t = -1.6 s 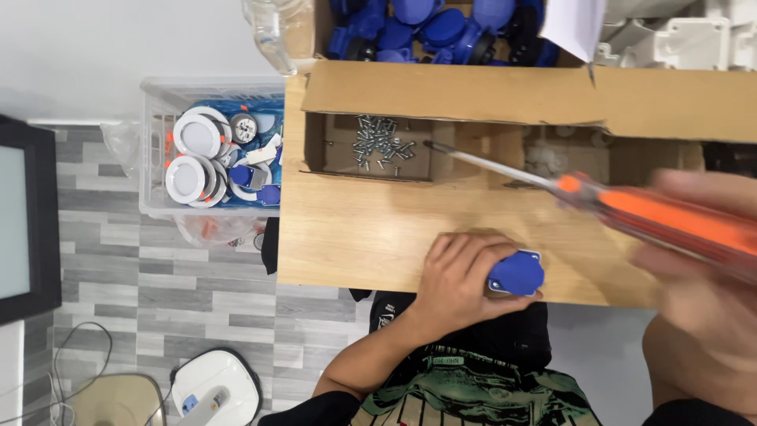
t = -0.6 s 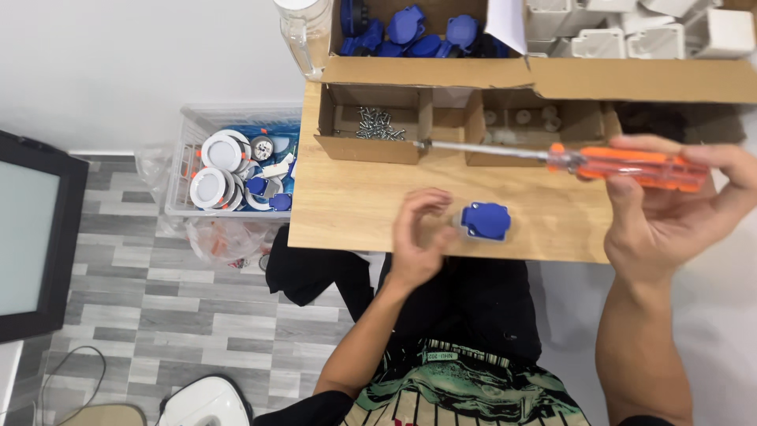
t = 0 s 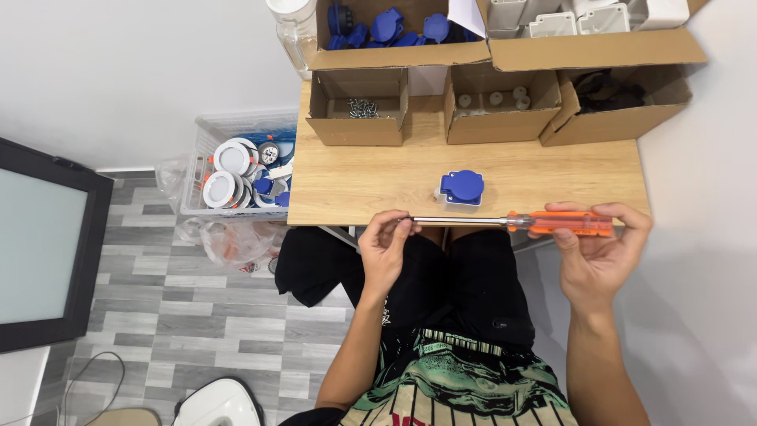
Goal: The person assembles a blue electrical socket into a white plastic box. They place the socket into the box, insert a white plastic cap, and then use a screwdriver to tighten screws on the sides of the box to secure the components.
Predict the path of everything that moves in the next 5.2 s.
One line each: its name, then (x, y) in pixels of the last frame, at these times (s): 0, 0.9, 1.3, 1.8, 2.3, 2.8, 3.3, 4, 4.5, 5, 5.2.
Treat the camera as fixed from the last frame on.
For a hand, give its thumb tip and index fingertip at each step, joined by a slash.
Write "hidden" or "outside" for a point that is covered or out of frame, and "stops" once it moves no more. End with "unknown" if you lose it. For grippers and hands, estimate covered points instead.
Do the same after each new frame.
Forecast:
orange-handled screwdriver: (523, 221) (515, 223) (507, 229) (502, 240) (503, 245) (526, 237) (613, 200) (592, 150) (564, 139) (548, 139) (559, 142)
small metal screw: (409, 219) (396, 218) (392, 216) (391, 226) (389, 229) (412, 231) (457, 214) (489, 182) (483, 178) stops
left hand: (408, 221)/(407, 216) (390, 221)/(394, 218) (385, 219)/(389, 217) (376, 224)/(386, 221) (381, 230)/(391, 227) (410, 236)/(411, 231) (437, 203)/(450, 175) (455, 210)/(470, 168) (468, 217)/(469, 168) stops
right hand: (560, 226)/(602, 214) (557, 232)/(591, 219) (548, 244)/(574, 231) (534, 250)/(557, 243) (538, 253)/(561, 245) (568, 245)/(580, 230) (682, 204)/(733, 160) (645, 137)/(704, 74) (598, 128)/(641, 68) (521, 146)/(578, 82) (511, 174)/(585, 91)

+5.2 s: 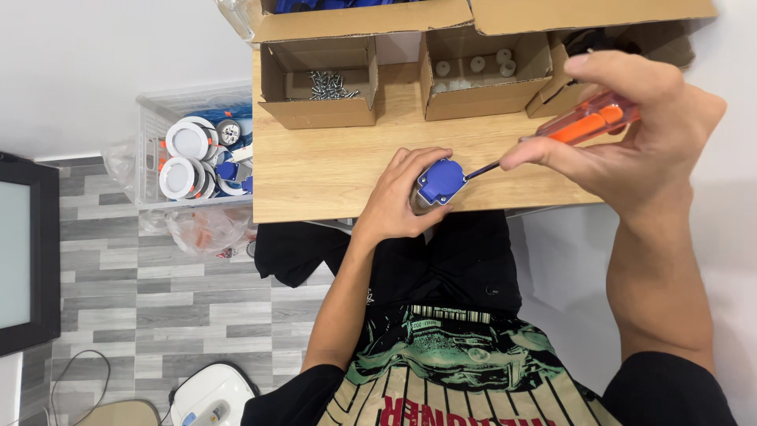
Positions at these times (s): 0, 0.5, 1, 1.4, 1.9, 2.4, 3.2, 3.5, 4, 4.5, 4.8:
orange-handled screwdriver: (554, 130) (542, 142) (540, 132) (532, 140) (535, 128) (527, 132) (514, 139) (511, 130) (514, 134) (511, 135) (509, 138)
right hand: (498, 167)/(585, 68) (551, 161)/(569, 63) (500, 161)/(579, 61) (549, 151)/(563, 63) (483, 146)/(551, 68) (523, 144)/(553, 54) (532, 148)/(530, 62) (490, 143)/(540, 59) (528, 144)/(528, 64) (474, 143)/(524, 79) (523, 144)/(523, 58)

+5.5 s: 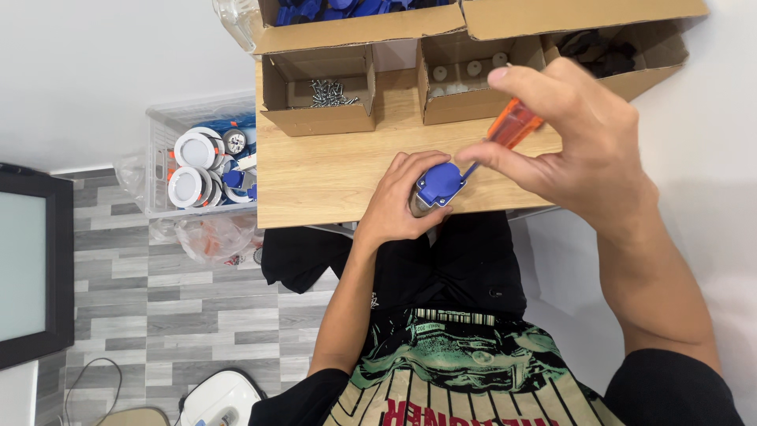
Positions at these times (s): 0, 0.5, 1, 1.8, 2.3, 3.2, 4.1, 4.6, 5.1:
orange-handled screwdriver: (499, 133) (500, 138) (505, 137) (505, 138) (501, 143) (492, 137) (524, 116) (504, 135) (489, 146)
white box with blue socket lid: (438, 186) (438, 186) (437, 186) (438, 186) (438, 186) (433, 192) (431, 191) (432, 176) (433, 169)
left hand: (451, 209)/(448, 160) (451, 209)/(448, 160) (450, 210)/(449, 160) (452, 209)/(449, 160) (453, 209)/(449, 160) (459, 217)/(447, 163) (459, 212)/(439, 169) (448, 194)/(421, 153) (447, 196)/(417, 152)
right hand: (455, 157)/(501, 86) (486, 145)/(506, 78) (442, 154)/(503, 80) (472, 142)/(505, 86) (491, 153)/(500, 88) (472, 131)/(494, 81) (524, 118)/(589, 67) (524, 132)/(556, 107) (504, 156)/(513, 140)

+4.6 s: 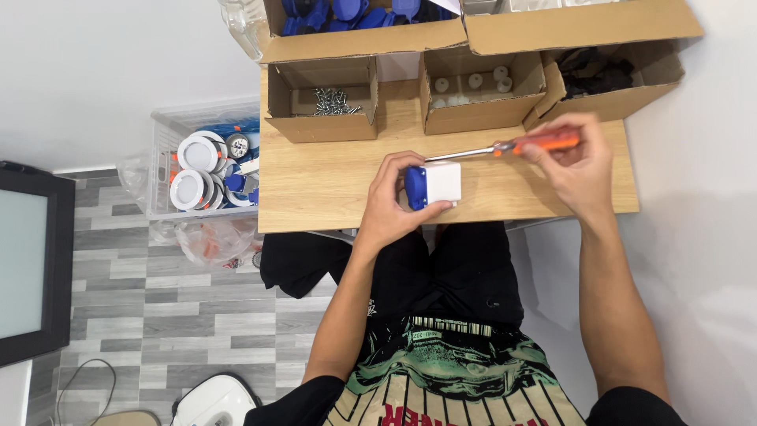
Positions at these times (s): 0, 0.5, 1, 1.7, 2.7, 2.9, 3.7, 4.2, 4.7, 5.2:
orange-handled screwdriver: (504, 148) (488, 159) (484, 163) stops
left hand: (448, 204)/(422, 163) (447, 206)/(418, 162) (442, 210)/(430, 172) (437, 199)/(422, 160) (444, 210)/(432, 163) (443, 205)/(425, 154) (446, 203)/(441, 160) (436, 193)/(427, 150) (442, 206)/(427, 151) (445, 210)/(420, 147)
right hand: (524, 145)/(555, 121) (504, 168)/(513, 152) (442, 206)/(451, 156) (436, 220)/(457, 154) (447, 198)/(444, 157) (446, 203)/(447, 156) (445, 189)/(437, 160) (445, 198)/(454, 143) (450, 199)/(450, 153) (447, 199)/(449, 150)

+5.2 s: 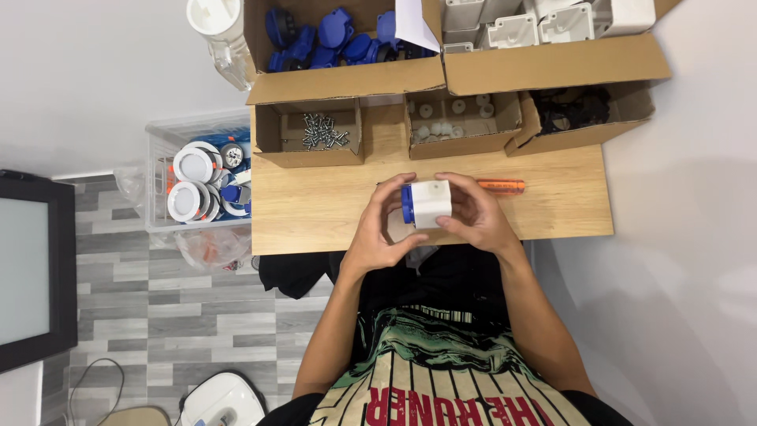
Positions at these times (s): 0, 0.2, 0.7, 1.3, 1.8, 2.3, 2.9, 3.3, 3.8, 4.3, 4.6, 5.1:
white box with blue socket lid: (427, 204) (425, 206) (429, 210) (430, 222) (258, 221) (232, 188) (214, 177) hidden hidden hidden hidden hidden
blue socket with black back: hidden hidden hidden hidden hidden hidden hidden hidden hidden hidden outside (384, 185)
left hand: (431, 237)/(407, 178) (425, 230)/(412, 180) (423, 229)/(413, 190) (426, 236)/(418, 197) (254, 240)/(220, 199) (245, 185)/(232, 187) (156, 46)/(146, 35) (384, 46)/(370, 34) (370, 44)/(357, 50) (384, 55)/(379, 29) (349, 9)/outside (396, 208)/(374, 174)
right hand: (435, 222)/(437, 174) (435, 227)/(435, 184) (437, 226)/(438, 178) (432, 230)/(428, 202) (440, 231)/(427, 212) (434, 227)/(421, 213) (432, 225)/(419, 212) (428, 221)/(419, 211) (431, 216)/(422, 207) (440, 210)/(430, 204) (553, 139)/(548, 136) (584, 104)/(615, 104)

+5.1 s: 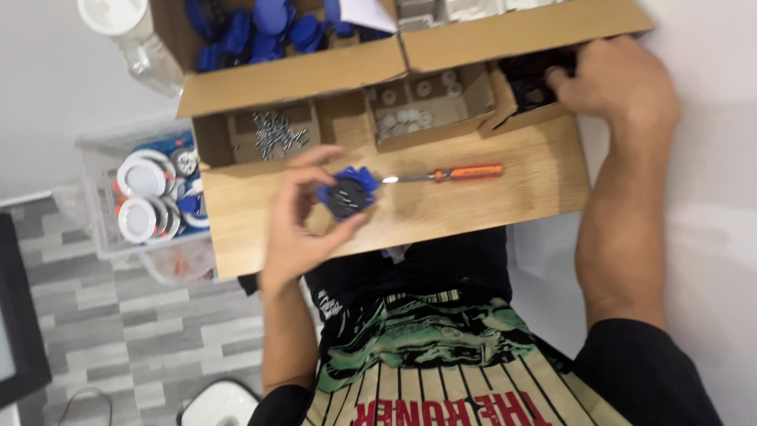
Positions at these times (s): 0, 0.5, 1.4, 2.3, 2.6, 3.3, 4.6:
blue socket with black back: (348, 193) (395, 215) (396, 213) (399, 211) (398, 212) (399, 214) (397, 219)
black rubber gasket: hidden hidden (444, 201) (398, 209) (397, 210) (398, 212) (397, 217)
left hand: (364, 215)/(335, 183) (420, 222)/(394, 201) (419, 255)/(391, 222) (389, 223)/(394, 223) (388, 226)/(392, 223) (388, 226)/(391, 224) (389, 238)/(389, 239)
right hand: (552, 72)/(583, 69) (539, 67)/(561, 55) (458, 202)/(466, 200) (415, 224)/(412, 220) (415, 222)/(412, 218) (413, 224)/(411, 221) (416, 232)/(410, 233)

